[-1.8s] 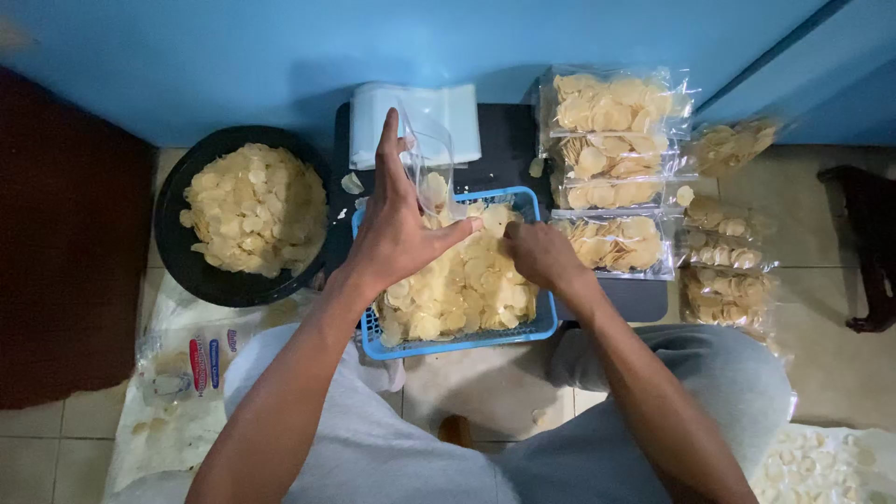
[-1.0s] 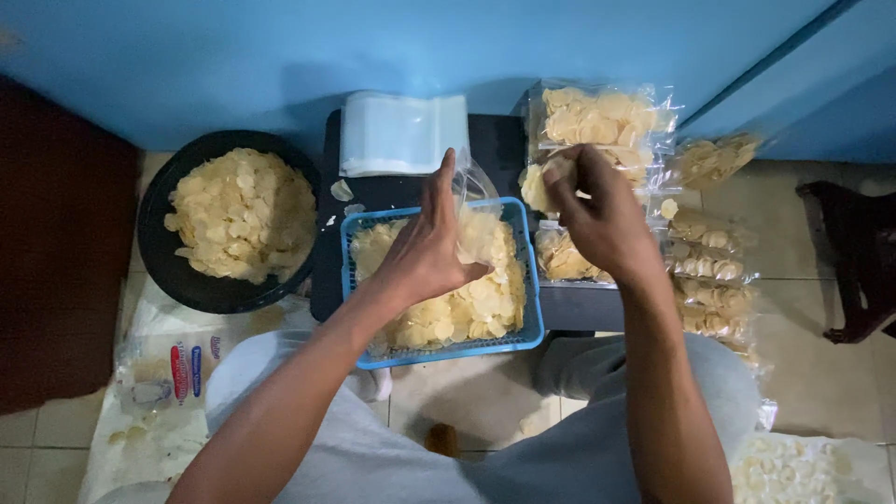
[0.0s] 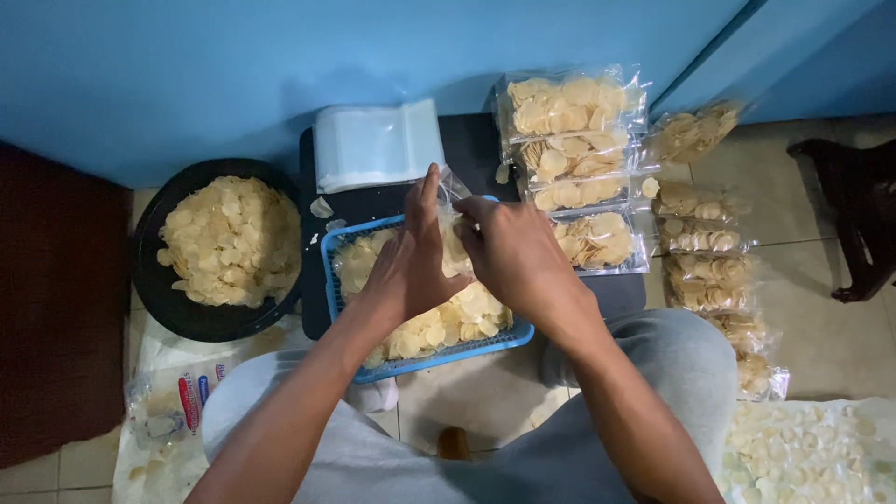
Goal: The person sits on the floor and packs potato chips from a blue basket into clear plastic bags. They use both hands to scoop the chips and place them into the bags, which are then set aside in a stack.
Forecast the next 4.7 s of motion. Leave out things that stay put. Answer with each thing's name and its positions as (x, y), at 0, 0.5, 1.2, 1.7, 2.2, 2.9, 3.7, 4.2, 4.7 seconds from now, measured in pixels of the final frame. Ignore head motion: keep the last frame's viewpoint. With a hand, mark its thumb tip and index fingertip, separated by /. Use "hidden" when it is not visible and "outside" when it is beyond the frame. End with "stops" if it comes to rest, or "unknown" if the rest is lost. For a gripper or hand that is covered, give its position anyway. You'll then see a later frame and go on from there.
clear plastic bag: (452, 221) (450, 217) (425, 159) (423, 175) (431, 237) (428, 247) (432, 259) (430, 247) (425, 252)
left hand: (467, 273)/(436, 165) (477, 271)/(417, 154) (356, 140)/(376, 165) (350, 140)/(357, 150) (372, 168)/(379, 193) (371, 159)/(387, 187) (389, 174)/(399, 205) (333, 135)/(390, 152) (311, 161)/(379, 149)
right hand: (468, 228)/(463, 225) (475, 257)/(467, 248) (523, 215)/(527, 192) (480, 225)/(470, 179) (470, 275)/(399, 241) (427, 265)/(373, 248) (429, 279)/(392, 260) (402, 250)/(395, 190) (387, 262)/(358, 210)

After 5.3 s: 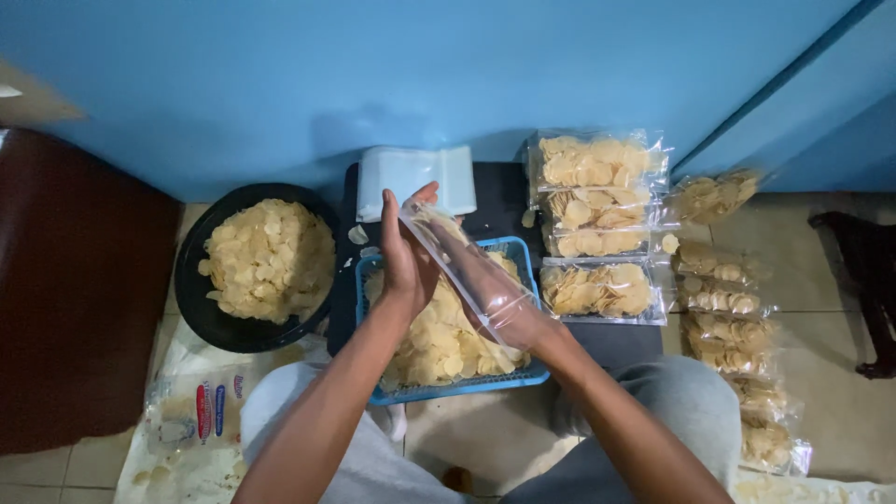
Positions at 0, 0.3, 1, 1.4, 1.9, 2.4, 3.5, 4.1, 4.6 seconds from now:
clear plastic bag: (468, 269) (473, 271) (471, 283) (462, 270) (439, 248) (422, 283) (393, 290) (427, 298) (445, 294)
handful of potato chips: hidden hidden hidden hidden hidden hidden hidden (494, 253) (476, 286)
left hand: (381, 190)/(430, 182) (390, 195)/(439, 191) (413, 209)/(442, 208) (416, 211)/(434, 220) (374, 195)/(411, 204) (378, 242)/(426, 247) (334, 257)/(392, 256) (373, 269)/(437, 273) (395, 266)/(443, 274)
right hand: (463, 316)/(434, 223) (447, 271)/(426, 223) (432, 287)/(414, 227) (456, 283)/(418, 236) (466, 284)/(467, 297) (445, 332)/(432, 330) (502, 282)/(497, 275) (503, 244)/(502, 242) (493, 284)/(490, 279)

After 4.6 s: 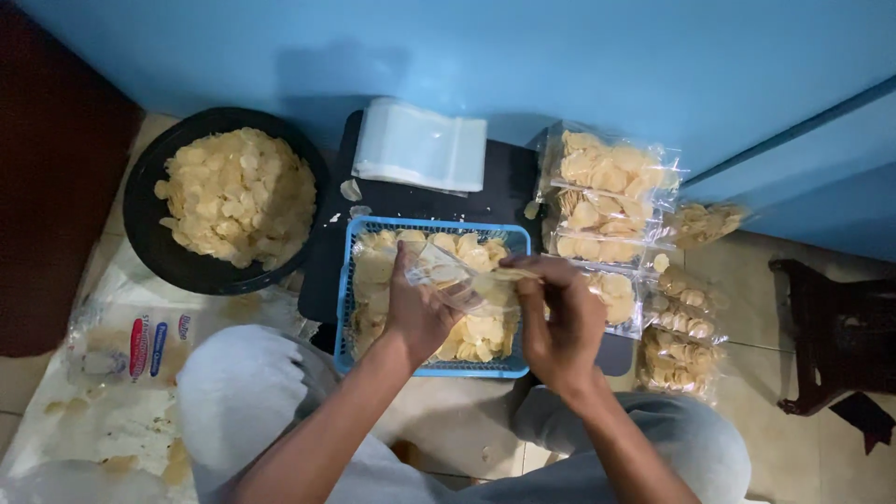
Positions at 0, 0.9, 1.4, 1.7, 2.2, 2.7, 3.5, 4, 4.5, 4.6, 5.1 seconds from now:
clear plastic bag: (448, 274) (464, 267) (466, 266) (465, 264) (436, 264) (434, 268) (428, 262) (440, 260) (442, 260) (442, 262) (454, 279)
handful of potato chips: (504, 277) (483, 268) hidden hidden hidden hidden hidden hidden hidden hidden hidden
handful of potato chips: hidden hidden hidden hidden hidden hidden (520, 246) (481, 273) (462, 280) (462, 281) hidden
left hand: (401, 234)/(448, 253) (403, 222)/(425, 260) (412, 223)/(444, 252) (408, 223)/(440, 254) (385, 222)/(418, 238) (382, 229)/(416, 244) (382, 228)/(414, 245) (392, 219)/(420, 240) (386, 226)/(419, 248) (394, 221)/(422, 247) (415, 238)/(454, 268)
right hand: (523, 278)/(521, 272) (517, 286)/(514, 293) (514, 305)/(515, 311) (508, 309)/(511, 313) (513, 296)/(513, 286) (493, 309)/(494, 299) (518, 243)/(525, 220) (487, 282)/(488, 270) (481, 291)/(484, 294) (479, 289)/(480, 289) (468, 266)/(480, 282)

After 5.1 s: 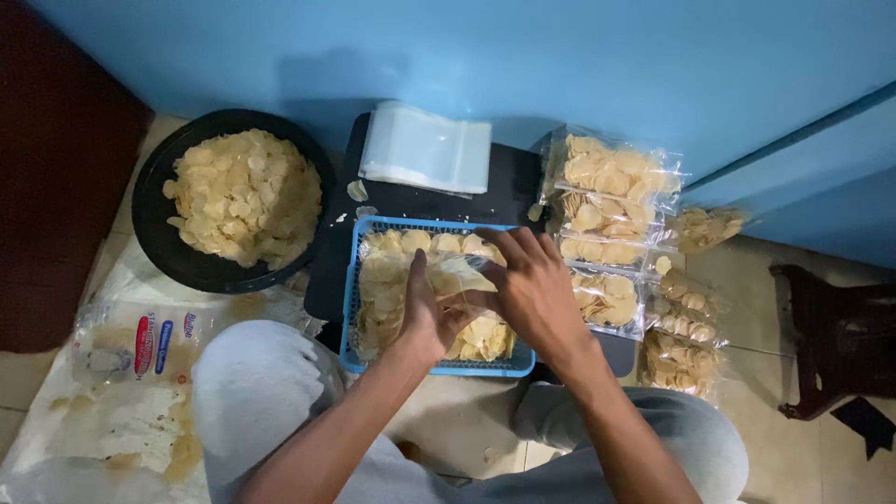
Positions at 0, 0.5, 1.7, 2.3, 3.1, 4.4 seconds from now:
clear plastic bag: (459, 277) (495, 252) (455, 234) (463, 242) stops
left hand: (421, 237)/(458, 267) (481, 247)/(420, 232) (478, 279)/(426, 170) (482, 287)/(444, 179) (485, 287)/(451, 182) (479, 294)/(441, 184)
right hand: (474, 264)/(486, 279) (534, 269)/(545, 237) (475, 317)/(484, 294) (498, 302)/(498, 284) (470, 322)/(486, 293) (475, 303)/(483, 299)

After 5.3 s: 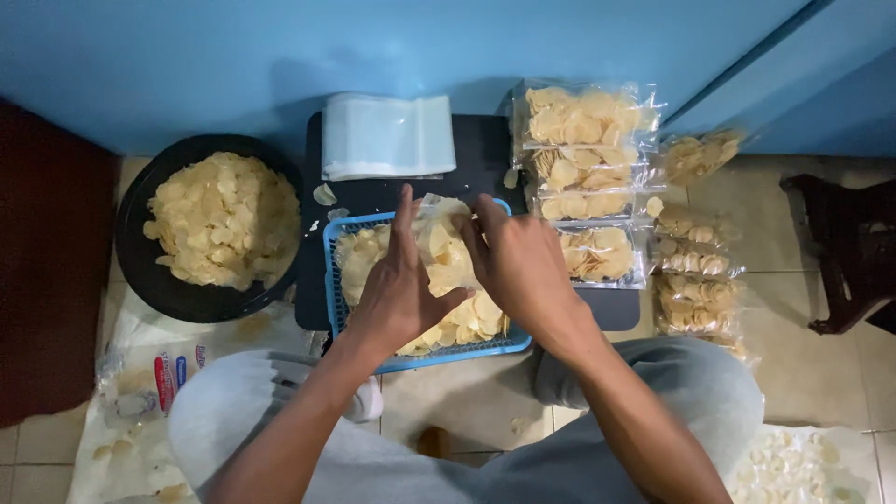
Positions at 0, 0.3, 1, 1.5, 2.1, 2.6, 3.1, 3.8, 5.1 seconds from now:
clear plastic bag: (442, 241) (441, 239) (444, 238) (434, 237) (430, 239) (431, 239) (436, 240) (445, 255) (444, 263)
left hand: (465, 292)/(406, 184) (468, 290)/(407, 183) (463, 280)/(398, 179) (457, 281)/(395, 182) (455, 285)/(397, 182) (456, 282)/(398, 181) (460, 292)/(407, 183) (471, 284)/(425, 202) (438, 218)/(435, 232)
right hand: (466, 228)/(474, 221) (462, 227)/(465, 213) (484, 203)/(473, 201) (482, 316)/(488, 293) (495, 265)/(499, 264) (485, 291)/(489, 285) (504, 229)/(503, 211) (499, 208)/(503, 200) (503, 220)/(497, 199)

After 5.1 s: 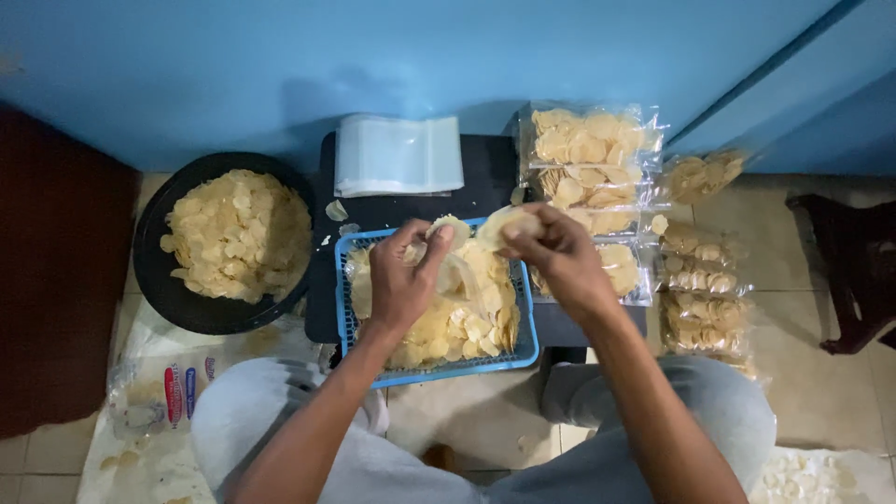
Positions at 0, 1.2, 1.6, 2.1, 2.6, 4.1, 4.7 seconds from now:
clear plastic bag: (452, 274) (462, 269) (458, 264) (469, 242) (422, 230) (473, 262) (460, 252)
handful of potato chips: (510, 228) (472, 255) (460, 256) hidden hidden hidden hidden
left hand: (447, 231)/(443, 244) (452, 260)/(443, 221) (434, 266)/(433, 222) (504, 314)/(431, 202) (455, 279)/(384, 192) (494, 321)/(454, 226) (484, 302)/(427, 217)
right hand: (510, 233)/(504, 213) (491, 261)/(492, 262) (480, 269)/(473, 243) (482, 252)/(471, 246) (521, 298)/(532, 302) (489, 277)/(497, 265) (520, 209)/(509, 215)

